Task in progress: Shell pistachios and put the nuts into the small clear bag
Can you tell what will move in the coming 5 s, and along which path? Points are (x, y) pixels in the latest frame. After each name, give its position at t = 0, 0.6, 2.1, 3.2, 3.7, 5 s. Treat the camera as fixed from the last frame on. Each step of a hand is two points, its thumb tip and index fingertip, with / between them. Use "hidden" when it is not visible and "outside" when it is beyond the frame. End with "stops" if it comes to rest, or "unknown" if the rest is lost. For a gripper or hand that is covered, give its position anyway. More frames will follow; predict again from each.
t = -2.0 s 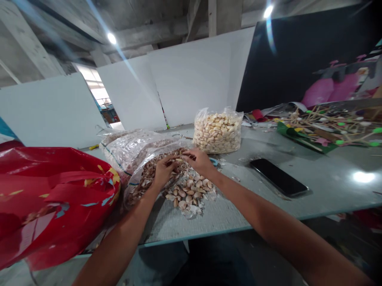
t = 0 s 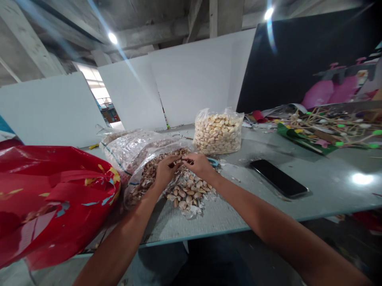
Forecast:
left hand: (180, 164)/(182, 157) (180, 163)/(182, 156) (179, 160)/(180, 155) (180, 161)/(180, 155) (181, 162)/(180, 161) (173, 157)/(175, 166)
right hand: (183, 161)/(180, 160) (188, 159)/(185, 157) (192, 157)/(190, 156) (189, 159)/(186, 157) (182, 165)/(178, 157) (193, 148)/(192, 153)

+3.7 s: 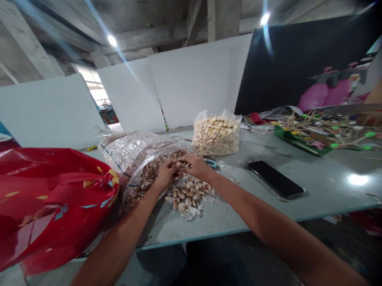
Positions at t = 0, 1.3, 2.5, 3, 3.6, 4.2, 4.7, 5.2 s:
pistachio nut: hidden hidden hidden (178, 184) (176, 163) (177, 164) (173, 161) (173, 162)
left hand: (180, 164)/(179, 163) (172, 159)/(174, 168) (177, 167)/(182, 162) (177, 167)/(182, 163) (178, 164)/(176, 164) (180, 166)/(176, 169) (174, 160)/(172, 165) (173, 162)/(175, 161)
right hand: (181, 167)/(177, 158) (192, 150)/(191, 154) (178, 190)/(173, 190) (181, 189)/(178, 186) (177, 161)/(179, 161) (177, 164)/(179, 163) (178, 160)/(181, 161) (179, 159)/(181, 160)

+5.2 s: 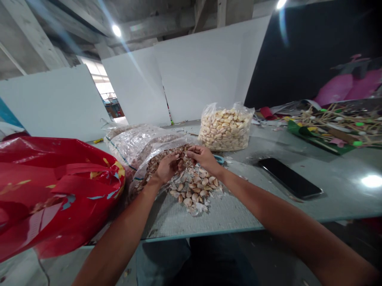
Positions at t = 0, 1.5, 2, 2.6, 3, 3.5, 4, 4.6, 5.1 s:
left hand: (180, 156)/(181, 155) (189, 161)/(185, 158) (183, 156)/(181, 154) (184, 157)/(182, 153) (185, 159)/(185, 154) (183, 157)/(182, 155) (184, 161)/(182, 157) (185, 161)/(185, 158) (183, 158)/(184, 154)
right hand: (186, 153)/(187, 154) (185, 154)/(186, 156) (186, 152)/(188, 160) (185, 156)/(185, 156) (185, 157)/(184, 155) (188, 158)/(186, 157) (186, 157)/(183, 156) (190, 160)/(187, 159) (186, 157)/(184, 159)

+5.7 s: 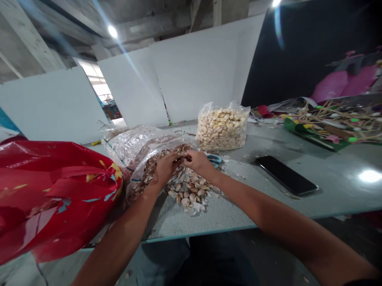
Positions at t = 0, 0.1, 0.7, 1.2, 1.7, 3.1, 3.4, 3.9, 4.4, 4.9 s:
right hand: (185, 160)/(183, 160) (185, 160)/(183, 159) (190, 154)/(189, 155) (184, 154)/(181, 155) (185, 155)/(182, 157) (186, 158)/(183, 157) (186, 155)/(185, 156) (189, 153)/(188, 154) (186, 156)/(182, 155) (186, 158)/(184, 158)

